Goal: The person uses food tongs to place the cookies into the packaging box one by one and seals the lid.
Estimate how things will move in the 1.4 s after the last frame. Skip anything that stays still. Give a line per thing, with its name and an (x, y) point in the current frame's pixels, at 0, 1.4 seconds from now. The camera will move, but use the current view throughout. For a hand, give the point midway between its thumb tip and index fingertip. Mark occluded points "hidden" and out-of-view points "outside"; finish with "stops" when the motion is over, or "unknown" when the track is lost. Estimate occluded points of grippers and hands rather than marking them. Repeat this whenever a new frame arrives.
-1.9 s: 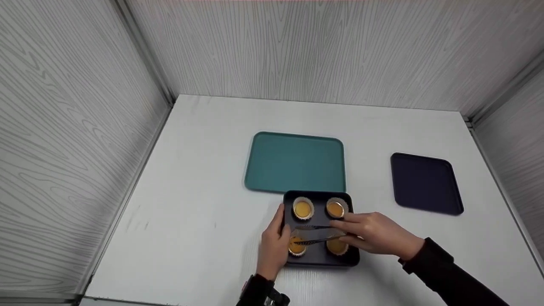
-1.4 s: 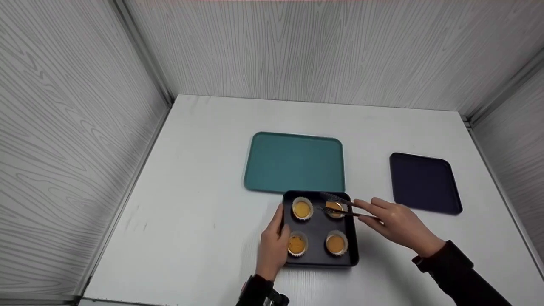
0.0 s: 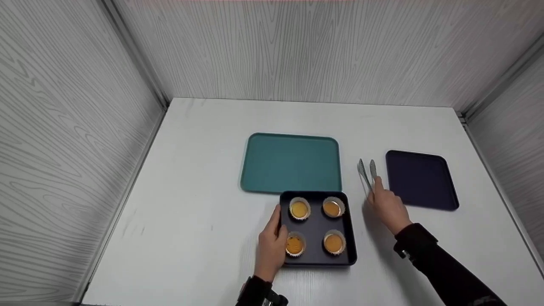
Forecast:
right hand: (371, 180) (398, 188)

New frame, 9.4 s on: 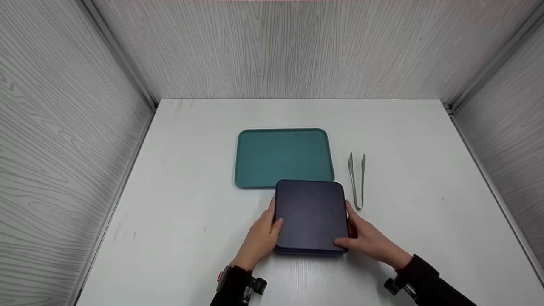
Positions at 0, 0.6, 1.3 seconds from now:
left hand: (274, 204) (276, 207) (297, 200)
right hand: (336, 214) (338, 216) (318, 203)

